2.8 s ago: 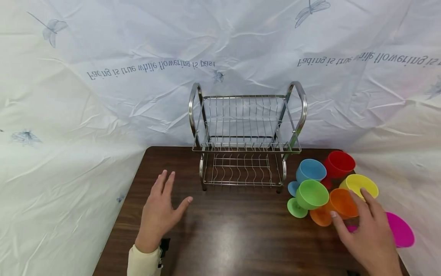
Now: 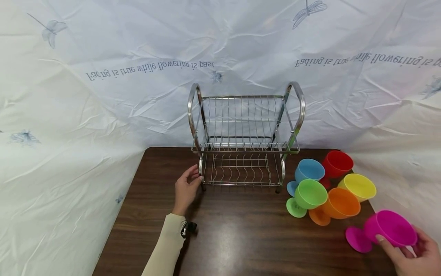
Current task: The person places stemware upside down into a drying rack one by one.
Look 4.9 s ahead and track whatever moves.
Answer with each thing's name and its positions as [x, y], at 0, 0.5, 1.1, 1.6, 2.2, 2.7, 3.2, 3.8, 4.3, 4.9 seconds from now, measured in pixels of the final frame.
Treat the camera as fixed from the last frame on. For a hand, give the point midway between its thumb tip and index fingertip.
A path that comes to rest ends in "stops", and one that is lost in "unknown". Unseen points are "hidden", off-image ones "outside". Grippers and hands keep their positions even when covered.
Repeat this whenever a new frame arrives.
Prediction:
pink plastic goblet: [382, 230] [392, 230] [383, 225] [343, 208] [295, 198] [267, 193] [251, 193] [246, 197] [246, 196] [244, 188]
left hand: [200, 172] [201, 171] [201, 171] [201, 172] [203, 174] [218, 184] [232, 189] [238, 195] [238, 193] [227, 188]
right hand: [405, 233] [418, 231] [407, 222] [358, 204] [306, 193] [268, 192] [248, 195] [239, 200] [239, 199] [252, 194]

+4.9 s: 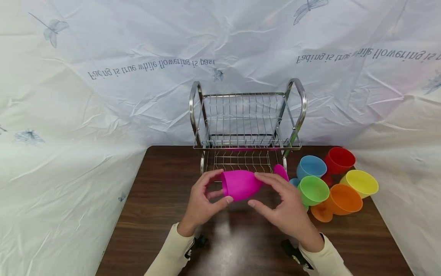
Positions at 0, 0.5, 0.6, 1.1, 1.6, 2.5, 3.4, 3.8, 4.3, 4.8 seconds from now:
pink plastic goblet: [246, 185] [248, 182] [250, 184] [253, 188] [253, 187] [260, 175] [270, 170] [265, 159] [240, 127] [219, 112]
left hand: [229, 185] [228, 185] [230, 186] [232, 189] [232, 188] [209, 174] [199, 170] [203, 168] stops
right hand: [253, 191] [265, 190] [265, 190] [263, 188] [262, 188] [265, 173] [275, 167] [269, 155] [242, 122] [216, 109]

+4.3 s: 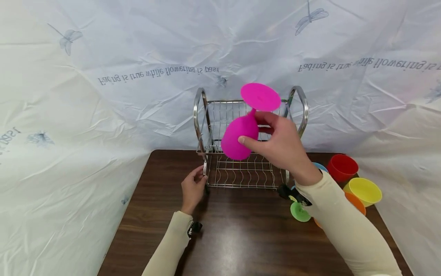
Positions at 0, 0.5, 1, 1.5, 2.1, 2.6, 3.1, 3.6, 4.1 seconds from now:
pink plastic goblet: [243, 132] [222, 117] [214, 125] stops
right hand: [246, 127] [220, 114] [210, 122] [211, 124] [217, 122] [260, 125] [328, 167] [363, 198] [363, 211]

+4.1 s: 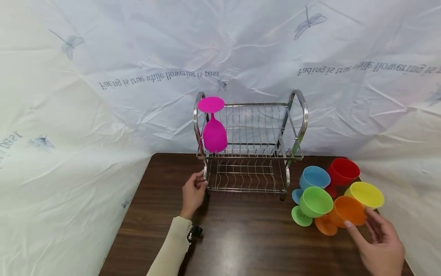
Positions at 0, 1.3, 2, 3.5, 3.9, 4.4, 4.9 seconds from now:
orange plastic goblet: [343, 214] [343, 213] [354, 215] [270, 206] [260, 209] [259, 210] [260, 204]
left hand: [206, 177] [206, 177] [206, 177] [252, 205] [256, 206] [255, 207] [248, 204]
right hand: [364, 215] [356, 215] [371, 216] [268, 211] [258, 215] [256, 216] [266, 213]

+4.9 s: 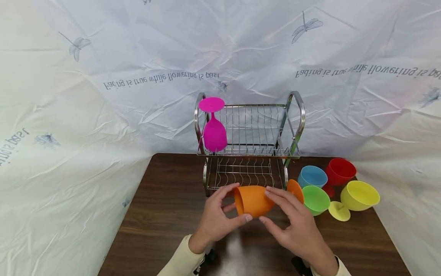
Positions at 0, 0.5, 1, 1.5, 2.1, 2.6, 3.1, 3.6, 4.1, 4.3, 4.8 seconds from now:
orange plastic goblet: [258, 200] [259, 194] [260, 194] [266, 199] [266, 194] [272, 178] [264, 140] [247, 123] [239, 130] stops
left hand: [247, 200] [243, 197] [242, 196] [248, 200] [243, 195] [221, 180] [208, 175] stops
right hand: [264, 209] [274, 207] [273, 201] [273, 199] [273, 193] [281, 177] [270, 137] [250, 119] [241, 127] stops

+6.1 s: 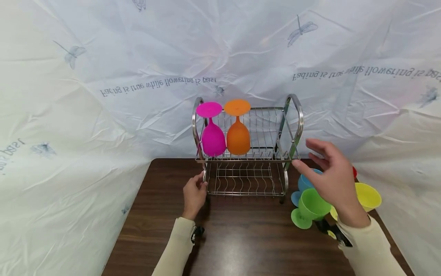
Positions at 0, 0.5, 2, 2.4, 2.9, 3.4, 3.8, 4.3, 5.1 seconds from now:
green plastic goblet: [311, 208] [311, 208] [309, 205] [309, 208] [306, 205] [285, 201] [269, 201] [255, 205] [253, 208]
left hand: [205, 178] [206, 178] [205, 178] [205, 178] [205, 181] [215, 185] [233, 194] [249, 201] [250, 202]
right hand: [303, 152] [328, 191] [320, 206] [321, 208] [315, 207] [290, 202] [270, 204] [255, 209] [253, 210]

